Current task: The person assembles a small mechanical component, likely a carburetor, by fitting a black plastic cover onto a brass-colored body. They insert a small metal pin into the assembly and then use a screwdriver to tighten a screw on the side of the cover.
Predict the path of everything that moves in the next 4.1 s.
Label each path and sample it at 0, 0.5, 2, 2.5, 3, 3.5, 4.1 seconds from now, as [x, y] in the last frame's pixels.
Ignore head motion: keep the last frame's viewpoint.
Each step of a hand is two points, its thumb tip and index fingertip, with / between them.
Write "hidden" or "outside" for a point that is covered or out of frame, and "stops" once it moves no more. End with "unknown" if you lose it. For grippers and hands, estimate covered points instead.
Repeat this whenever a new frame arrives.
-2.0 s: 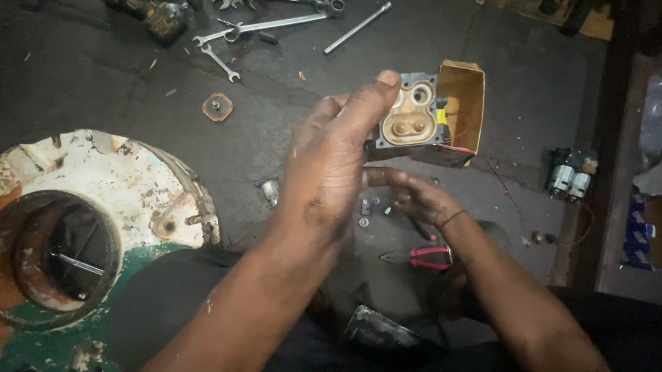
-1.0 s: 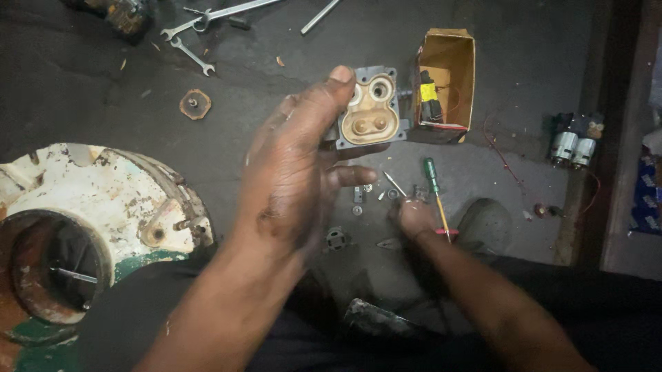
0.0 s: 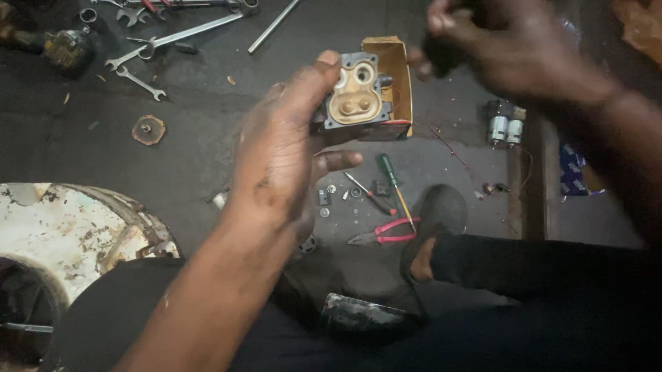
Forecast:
grey pump housing with tan interior: [355, 92] [390, 100] [431, 106] [430, 101] [431, 97] [431, 97] [437, 102]
left hand: [326, 60]/[341, 79] [373, 65]/[372, 88] [427, 70]/[401, 88] [426, 65]/[402, 85] [427, 60]/[401, 82] [427, 57]/[397, 82] [433, 64]/[409, 85]
right hand: [443, 26]/[436, 31] [506, 95]/[483, 74] [487, 91]/[476, 80] [491, 95]/[473, 80] [491, 94]/[470, 87] [484, 95]/[471, 90] [476, 98]/[473, 82]

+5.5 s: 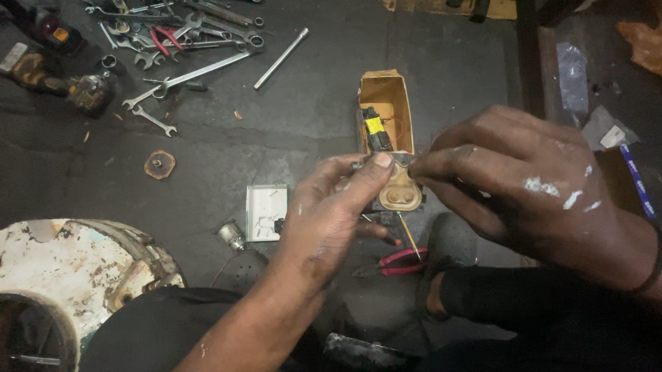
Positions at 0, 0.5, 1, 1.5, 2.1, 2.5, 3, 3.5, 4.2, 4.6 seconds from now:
grey pump housing with tan interior: [400, 184] [399, 183] [394, 179] [377, 175] [308, 174] [294, 179] [322, 166] [306, 172] [290, 171] [299, 164]
black plastic cover: hidden hidden hidden hidden hidden [383, 220] [379, 198] [316, 273] [333, 266] [354, 239]
small white valve insert: hidden [411, 172] [407, 167] [391, 163] [318, 161] [305, 166] [332, 153] [316, 159] [300, 160] [308, 152]
black cylindrical motor: hidden hidden hidden hidden hidden hidden hidden [303, 278] [320, 312] [320, 312]
left hand: [382, 158]/[379, 166] [377, 158]/[380, 167] [368, 151]/[378, 165] [349, 153]/[364, 159] [258, 157]/[305, 155] [247, 163]/[289, 165] [274, 146]/[310, 153] [271, 152]/[296, 147] [244, 160]/[292, 153] [252, 151]/[294, 152]
right hand: [426, 186]/[428, 168] [440, 174]/[432, 156] [454, 161]/[434, 161] [445, 155]/[438, 133] [383, 223]/[385, 218] [382, 232]/[367, 218] [370, 201]/[380, 193] [314, 289]/[311, 269] [330, 277]/[330, 270] [311, 230]/[304, 229]

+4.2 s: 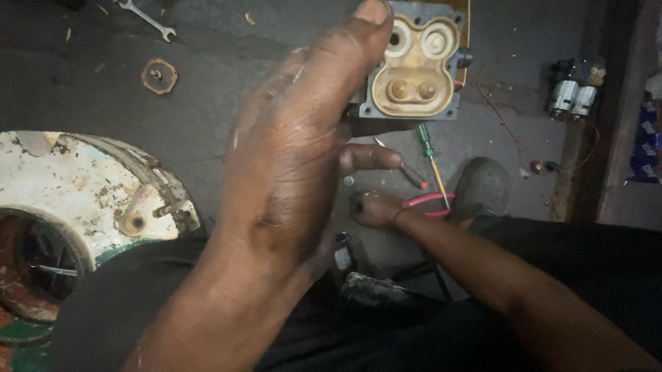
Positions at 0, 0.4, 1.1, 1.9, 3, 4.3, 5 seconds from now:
grey pump housing with tan interior: [413, 62] [416, 54] [509, 35] [516, 57] [499, 57] [496, 36] [492, 41]
black plastic cover: [357, 206] [393, 180] outside [610, 15] outside outside [636, 27]
small white valve insert: [438, 40] [438, 31] [537, 12] [539, 41] [522, 39] [522, 15] [518, 20]
left hand: [379, 5]/[389, 40] [367, 4]/[385, 41] outside/[481, 16] outside/[480, 45] outside/[469, 47] outside/[465, 22] outside/[459, 25]
right hand: [354, 217]/[353, 209] [342, 165]/[333, 163] outside [637, 90]/outside outside outside outside/[586, 14]

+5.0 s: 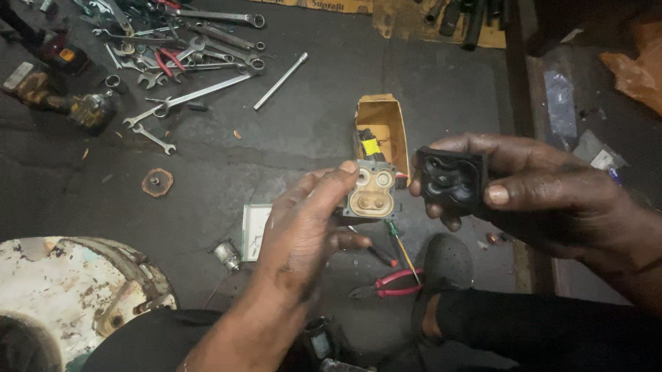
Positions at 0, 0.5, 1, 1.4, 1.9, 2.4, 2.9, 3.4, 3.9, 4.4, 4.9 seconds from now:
grey pump housing with tan interior: [371, 190] [378, 190] [368, 196] [364, 196] [366, 198] [361, 199] [408, 195] [400, 182] [415, 195] [409, 205] [415, 223]
black plastic cover: [451, 182] [439, 180] [399, 189] [397, 194] [398, 198] [388, 198] [420, 221] [409, 210] [417, 234] [412, 242] [415, 259]
left hand: [346, 166]/[357, 175] [352, 170]/[360, 182] [358, 176]/[360, 178] [355, 175]/[360, 178] [358, 177]/[360, 182] [376, 207]/[364, 172] [421, 244]/[394, 159] [406, 230]/[376, 150] [431, 265]/[397, 144] [425, 256]/[401, 159] [427, 269]/[410, 174]
right hand: [496, 193]/[432, 168] [475, 202]/[425, 161] [410, 223]/[396, 156] [411, 232]/[394, 162] [411, 236]/[394, 168] [403, 243]/[386, 173] [435, 237]/[400, 161] [421, 230]/[398, 133] [423, 256]/[413, 175] [417, 261]/[406, 171] [418, 267]/[415, 182]

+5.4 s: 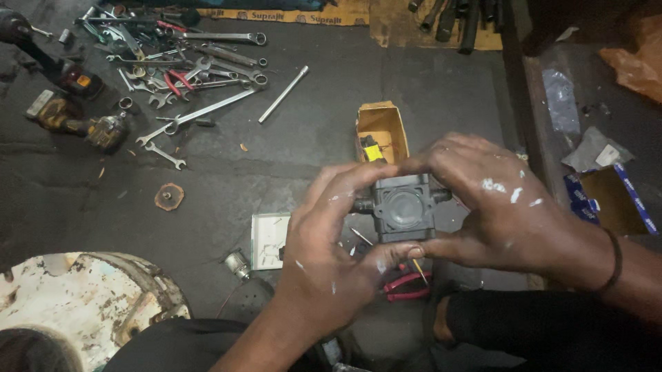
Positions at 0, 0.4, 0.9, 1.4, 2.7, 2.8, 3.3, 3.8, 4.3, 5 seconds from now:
grey pump housing with tan interior: [403, 209] [401, 206] [396, 216] [399, 216] [367, 203] [366, 203] [370, 198] [367, 201] [286, 175] [212, 182]
black plastic cover: [407, 239] [405, 236] [402, 247] [408, 244] [378, 225] [378, 226] [388, 215] [384, 214] [293, 177] [211, 178]
left hand: [420, 248]/[392, 166] [418, 247]/[387, 167] [422, 261]/[396, 177] [420, 255]/[391, 185] [397, 241]/[368, 193] [396, 241]/[368, 194] [400, 231]/[374, 186] [400, 233]/[376, 196] [290, 160]/[301, 164] [175, 180]/[252, 167]
right hand: [412, 257]/[404, 174] [411, 255]/[398, 168] [415, 261]/[400, 183] [416, 264]/[414, 189] [400, 269]/[383, 188] [400, 266]/[383, 186] [409, 251]/[393, 182] [408, 257]/[389, 186] [391, 260]/[394, 243] [351, 256]/[355, 258]

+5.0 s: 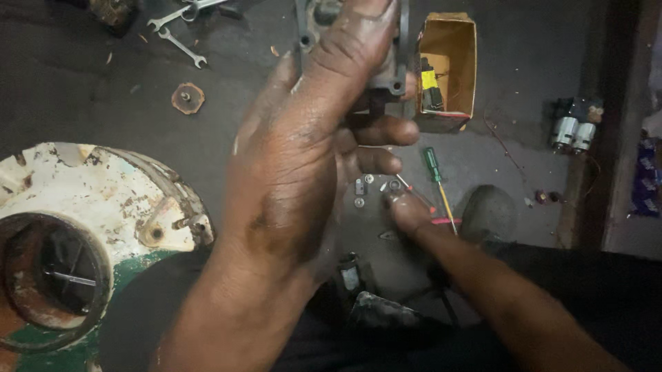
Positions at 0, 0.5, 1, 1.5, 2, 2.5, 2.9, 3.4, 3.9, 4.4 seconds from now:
grey pump housing with tan interior: [354, 52] [391, 68] [377, 79] [384, 65] [367, 60] [370, 60] [371, 60] [370, 59] [372, 59] [386, 62]
black plastic cover: [354, 43] [391, 61] [376, 71] [382, 57] [357, 46] [358, 46] [359, 47] [358, 44] [364, 42] [377, 44]
left hand: [356, 8]/[386, 47] [407, 37]/[401, 58] [373, 53]/[392, 82] [368, 118]/[407, 114] [351, 85]/[366, 72] [346, 98]/[366, 82] [311, 49]/[372, 40] [314, 27]/[379, 28] [358, 77]/[368, 79] [372, 122]/[385, 110]
right hand: [387, 196]/[389, 198] [375, 192]/[367, 188] [367, 188]/[360, 185] [362, 182]/[363, 172] [357, 186]/[354, 180] [355, 185]/[354, 176] [350, 185]/[350, 174] [352, 193]/[352, 178] [353, 197]/[353, 185] [358, 191]/[359, 176]

